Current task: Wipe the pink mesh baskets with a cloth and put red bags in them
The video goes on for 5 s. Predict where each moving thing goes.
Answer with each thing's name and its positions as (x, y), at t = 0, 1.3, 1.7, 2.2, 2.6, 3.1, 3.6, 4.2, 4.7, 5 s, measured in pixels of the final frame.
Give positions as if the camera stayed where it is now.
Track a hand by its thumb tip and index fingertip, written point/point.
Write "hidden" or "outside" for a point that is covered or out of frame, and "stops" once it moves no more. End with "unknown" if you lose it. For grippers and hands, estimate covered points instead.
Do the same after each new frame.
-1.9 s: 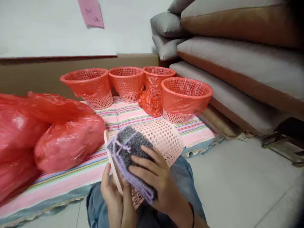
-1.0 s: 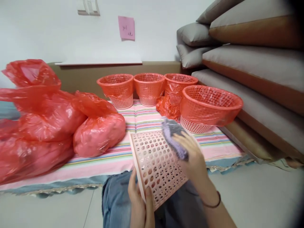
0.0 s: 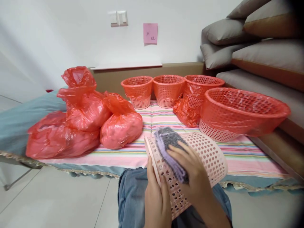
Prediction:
pink mesh basket: (186, 166) (182, 165) (179, 165) (186, 164) (184, 169) (183, 176) (180, 159) (180, 158) (180, 160) (178, 166)
grey cloth with purple trim: (171, 152) (186, 158) (209, 146) (166, 164) (214, 148) (222, 153) (175, 157) (175, 156) (171, 161) (195, 145)
left hand: (160, 172)/(148, 157) (156, 165)/(148, 152) (157, 164)/(149, 151) (155, 172)/(147, 159) unknown
right hand: (175, 169)/(167, 151) (186, 180)/(181, 159) (209, 162)/(204, 147) (175, 186)/(162, 166) (217, 163)/(211, 147) (221, 167)/(216, 151) (174, 182)/(168, 163) (171, 180)/(167, 152) (168, 183)/(160, 162) (191, 160)/(189, 144)

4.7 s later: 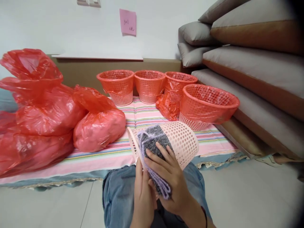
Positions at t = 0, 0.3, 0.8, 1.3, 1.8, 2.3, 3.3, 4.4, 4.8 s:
pink mesh basket: (164, 153) (162, 159) (168, 154) (167, 163) (162, 165) (166, 164) (168, 147) (150, 136) (150, 135)
grey cloth with purple trim: (155, 156) (176, 137) (151, 157) (193, 129) (181, 132) (163, 139) (223, 151) (176, 156) (171, 157)
left hand: (148, 164)/(143, 152) (151, 170)/(147, 157) (150, 175)/(147, 163) (162, 186)/(141, 161) (148, 161)/(131, 144) (147, 166)/(132, 150) (186, 203)/(204, 182) (152, 169)/(159, 166) (159, 166)/(157, 168)
right hand: (153, 178)/(144, 158) (173, 152)/(170, 137) (154, 178)/(144, 159) (191, 135)/(189, 128) (174, 144)/(172, 135) (165, 149)/(160, 140) (212, 142)/(213, 138) (178, 179)/(164, 161) (166, 159)/(162, 153)

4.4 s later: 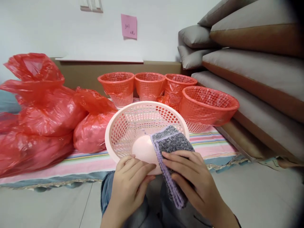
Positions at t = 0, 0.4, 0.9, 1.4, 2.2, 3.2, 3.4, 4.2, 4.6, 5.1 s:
pink mesh basket: (147, 138) (147, 137) (147, 131) (148, 132) (146, 140) (148, 136) (149, 135) (148, 129) (147, 122) (149, 121)
grey cloth with purple trim: (172, 158) (167, 159) (163, 155) (157, 152) (171, 148) (164, 146) (164, 144) (176, 126) (168, 130) (173, 125)
left hand: (149, 171)/(156, 168) (156, 168)/(154, 170) (140, 145)/(135, 158) (141, 146)/(136, 158) (133, 145)/(127, 159) (129, 136)/(127, 151) (129, 135)/(126, 150) (124, 118)/(117, 133) (137, 138)/(142, 133) (126, 120)/(126, 133)
right hand: (173, 181)/(160, 163) (163, 161)/(159, 155) (168, 146)/(164, 147) (141, 165)/(143, 149) (167, 161)/(160, 152) (164, 162)/(156, 143) (166, 157)/(158, 141) (179, 134)/(174, 125) (167, 140)/(165, 130) (173, 133)/(169, 123)

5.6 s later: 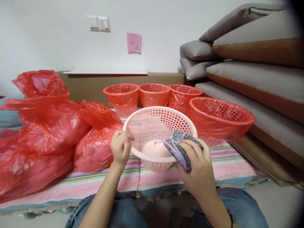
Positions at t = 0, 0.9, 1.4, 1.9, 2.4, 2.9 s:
grey cloth with purple trim: (181, 147) (183, 149) (182, 149) (183, 150) (178, 154) (179, 149)
left hand: (131, 138)/(137, 143) (90, 188)/(89, 192) unknown
right hand: (179, 157)/(177, 145) (184, 158)/(181, 147) (184, 158)/(181, 147) (184, 159)/(181, 147) (179, 165)/(174, 152) (182, 160)/(174, 148)

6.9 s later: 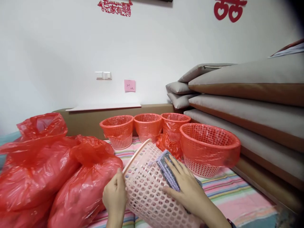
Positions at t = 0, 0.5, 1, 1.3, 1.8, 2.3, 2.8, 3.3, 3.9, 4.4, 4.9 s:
pink mesh basket: (157, 189) (154, 187) (154, 179) (156, 175) (158, 172) (156, 172) (155, 172) (157, 173) (157, 176) (156, 173) (159, 164)
grey cloth with purple trim: (170, 171) (166, 168) (160, 161) (160, 158) (182, 160) (190, 161) (192, 164) (195, 170) (193, 170) (194, 194) (192, 176)
left hand: (119, 171)/(123, 188) (125, 175)/(125, 187) (129, 175)/(129, 188) (132, 174)/(131, 185) (133, 175)/(130, 187) (132, 176)/(129, 189) (130, 178)/(126, 192) (130, 179)/(126, 193) (127, 178)/(123, 195) (130, 170)/(126, 186) unknown
right hand: (163, 187)/(164, 160) (160, 177)/(154, 159) (157, 163)/(151, 150) (157, 162)/(152, 149) (178, 156)/(176, 149) (187, 159)/(185, 155) (188, 161)/(186, 158) (192, 170)/(189, 159) (189, 163)/(186, 159) (191, 200)/(188, 187) (189, 171)/(189, 163)

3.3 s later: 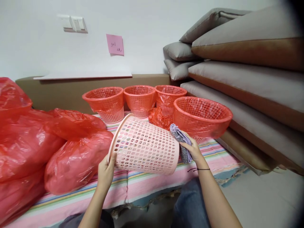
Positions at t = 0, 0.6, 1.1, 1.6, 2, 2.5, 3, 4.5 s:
pink mesh basket: (145, 146) (145, 148) (144, 146) (147, 138) (147, 142) (146, 152) (146, 152) (146, 140)
grey cloth with purple trim: (182, 142) (179, 141) (177, 161) (178, 147) (177, 157) (181, 153) (179, 179) (177, 154)
left hand: (117, 152)/(114, 164) (114, 151)/(111, 165) (117, 144)/(114, 158) unknown
right hand: (178, 142)/(177, 132) (177, 136)/(175, 132) (174, 165)/(173, 156) (175, 143)/(177, 136) (174, 153)/(177, 145) (174, 145)/(176, 136) (175, 176)/(178, 165) (173, 148)/(176, 140)

